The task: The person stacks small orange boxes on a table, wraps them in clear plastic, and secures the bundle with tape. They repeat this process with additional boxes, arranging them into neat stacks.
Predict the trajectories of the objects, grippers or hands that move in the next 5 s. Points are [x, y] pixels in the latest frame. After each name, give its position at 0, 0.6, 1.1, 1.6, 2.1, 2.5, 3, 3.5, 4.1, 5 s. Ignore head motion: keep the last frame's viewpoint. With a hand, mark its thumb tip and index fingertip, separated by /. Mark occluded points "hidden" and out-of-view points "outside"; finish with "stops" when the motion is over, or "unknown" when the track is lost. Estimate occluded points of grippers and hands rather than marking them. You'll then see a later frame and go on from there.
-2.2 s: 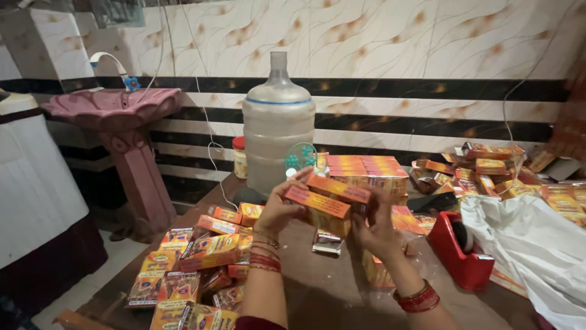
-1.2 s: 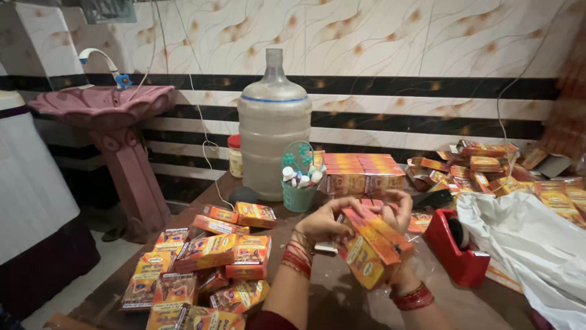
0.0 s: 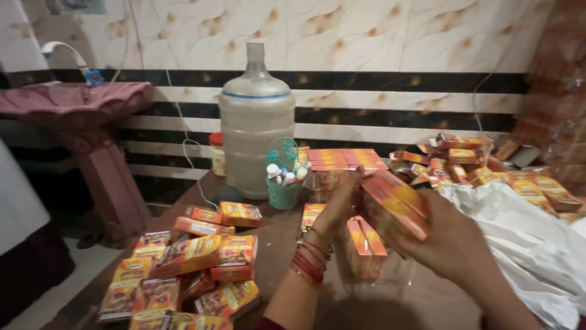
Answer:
small orange box: [388, 211] [419, 259] [418, 262] [405, 255] [394, 249] [387, 245] [383, 244] [375, 242] [368, 235] hidden
small orange box: [402, 201] [433, 253] [431, 257] [418, 253] [408, 249] [401, 246] [397, 244] [389, 243] [381, 236] hidden
small orange box: [234, 258] [234, 258] [234, 258] [234, 258] [234, 258] [234, 258] [234, 258] [234, 258] [265, 242] [314, 218]
clear plastic pack of orange boxes: [363, 240] [376, 221] [389, 221] [387, 219] [395, 223] [391, 232] [383, 234] [376, 234] [362, 232] [362, 232]
left hand: [359, 174]/[376, 178] [418, 231]/[414, 225] [420, 231]/[421, 228] [435, 257]/[439, 249] [444, 262]/[454, 259] [381, 229]/[371, 212] [362, 227]/[359, 224] [354, 223]/[346, 227] [273, 195]/[257, 185] [304, 213]/[299, 218]
right hand: [388, 233]/[416, 198] [419, 284]/[450, 263] [410, 278]/[443, 267] [391, 268]/[403, 258] [389, 273]/[400, 247] [393, 270]/[402, 241] [398, 271]/[397, 242] [402, 271]/[393, 241] [336, 281]/[333, 269] [324, 221]/[326, 203]

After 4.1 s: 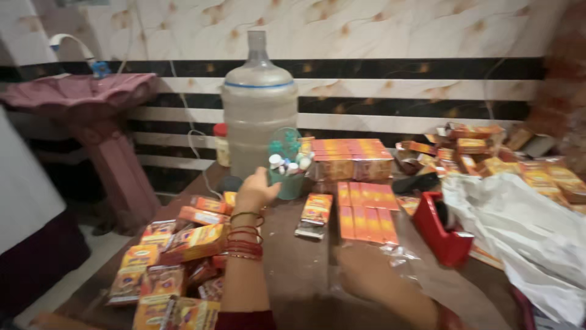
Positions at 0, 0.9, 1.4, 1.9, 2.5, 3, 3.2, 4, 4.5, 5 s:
small orange box: [274, 231] [318, 207] [363, 187] [408, 214] [431, 277] [427, 253] [420, 252] [449, 280] [442, 274] [423, 259]
clear plastic pack of orange boxes: [366, 215] [366, 215] [366, 215] [366, 215] [375, 214] [373, 214] [374, 213] [375, 215] stops
left hand: [279, 185]/[263, 174] [310, 203]/[305, 208] [350, 201]/[347, 184] [379, 205]/[372, 170] [400, 245]/[397, 236] [406, 231]/[403, 230] [413, 233]/[407, 231] [431, 239]/[434, 241] [432, 246]/[433, 237] [417, 234]/[421, 229]
right hand: [341, 270]/[339, 259] [330, 211]/[332, 193] [362, 200]/[370, 179] [415, 228]/[433, 222] [431, 274]/[453, 271] [424, 259]/[449, 262] [415, 259]/[437, 262] [450, 292]/[475, 291] [443, 292]/[464, 286] [418, 281]/[434, 265]

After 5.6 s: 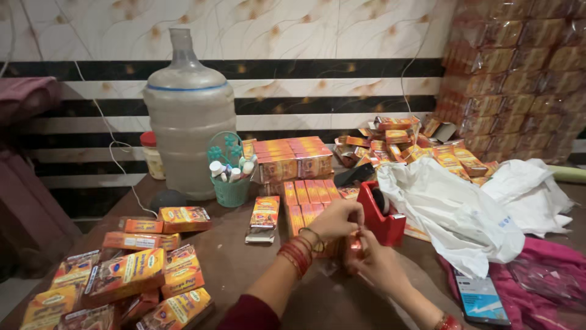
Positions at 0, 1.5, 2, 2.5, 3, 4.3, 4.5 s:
clear plastic pack of orange boxes: [314, 214] [324, 201] [327, 207] [330, 211] [332, 213] [334, 215] [338, 215]
left hand: [355, 227]/[358, 224] [270, 149]/[267, 152] [273, 143]/[269, 144] [330, 149]/[324, 135] [327, 144]/[330, 142] [332, 187]/[330, 184] [335, 192]/[332, 190]
right hand: [352, 261]/[361, 224] [369, 145]/[374, 159] [375, 132]/[382, 144] [341, 209]/[342, 199] [338, 198]/[333, 175] [354, 189]/[357, 164] [407, 160]/[410, 158]

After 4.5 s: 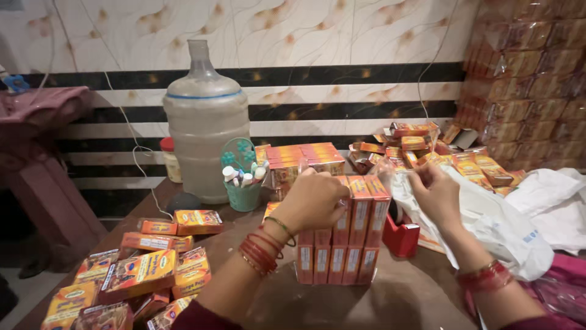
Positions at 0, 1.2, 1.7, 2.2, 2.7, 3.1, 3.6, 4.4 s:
white plastic bag: [485, 223] [452, 209] [455, 212] [454, 209] [456, 202] [459, 208] stops
right hand: [416, 174]/[419, 172] [491, 270]/[487, 239] [492, 267]/[493, 238] [499, 260]/[496, 261] [480, 249]/[482, 250] [418, 212]/[418, 218] [409, 214]/[410, 222] [415, 220]/[420, 228]

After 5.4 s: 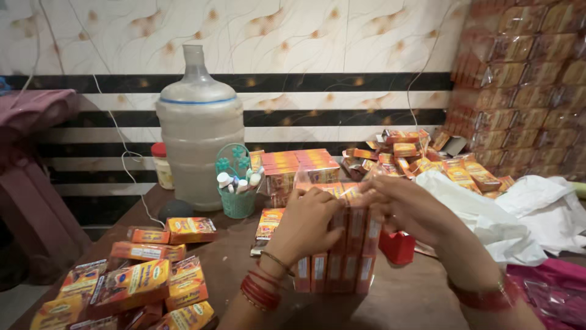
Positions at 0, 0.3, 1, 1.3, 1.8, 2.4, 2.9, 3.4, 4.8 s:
left hand: [339, 230]/[337, 209] [332, 223]/[327, 183] [331, 226]/[328, 193] [336, 227]/[333, 179] [342, 231]/[336, 194] [343, 206]/[339, 206] [349, 198]/[345, 182] [356, 202]/[356, 200] [379, 194]/[366, 197]
right hand: [381, 183]/[370, 191] [359, 186]/[351, 193] [341, 187]/[349, 183] [339, 194]/[343, 187] [354, 198]/[354, 194] [374, 237]/[350, 206] [377, 180]/[378, 176] [389, 186]/[396, 158] [405, 195]/[401, 189]

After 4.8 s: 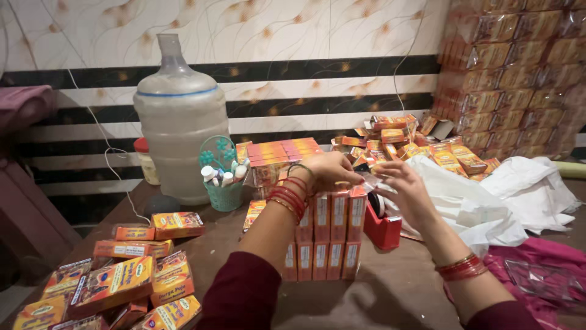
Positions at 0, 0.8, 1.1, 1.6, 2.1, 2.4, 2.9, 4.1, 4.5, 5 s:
left hand: [361, 182]/[348, 186] [360, 183]/[357, 179] [358, 184]/[358, 180] [357, 184]/[354, 187] [363, 143]/[359, 187] [361, 148]/[358, 180] [354, 181]/[357, 179] [272, 179]/[273, 176] [273, 194]/[271, 192] [273, 201]/[280, 185]
right hand: [388, 183]/[384, 176] [399, 216]/[402, 225] [397, 228]/[395, 234] [392, 230]/[391, 234] [399, 157]/[367, 178] [369, 171]/[354, 176] [352, 189]/[352, 183] [309, 214]/[310, 199] [317, 212]/[312, 197] [398, 211]/[403, 211]

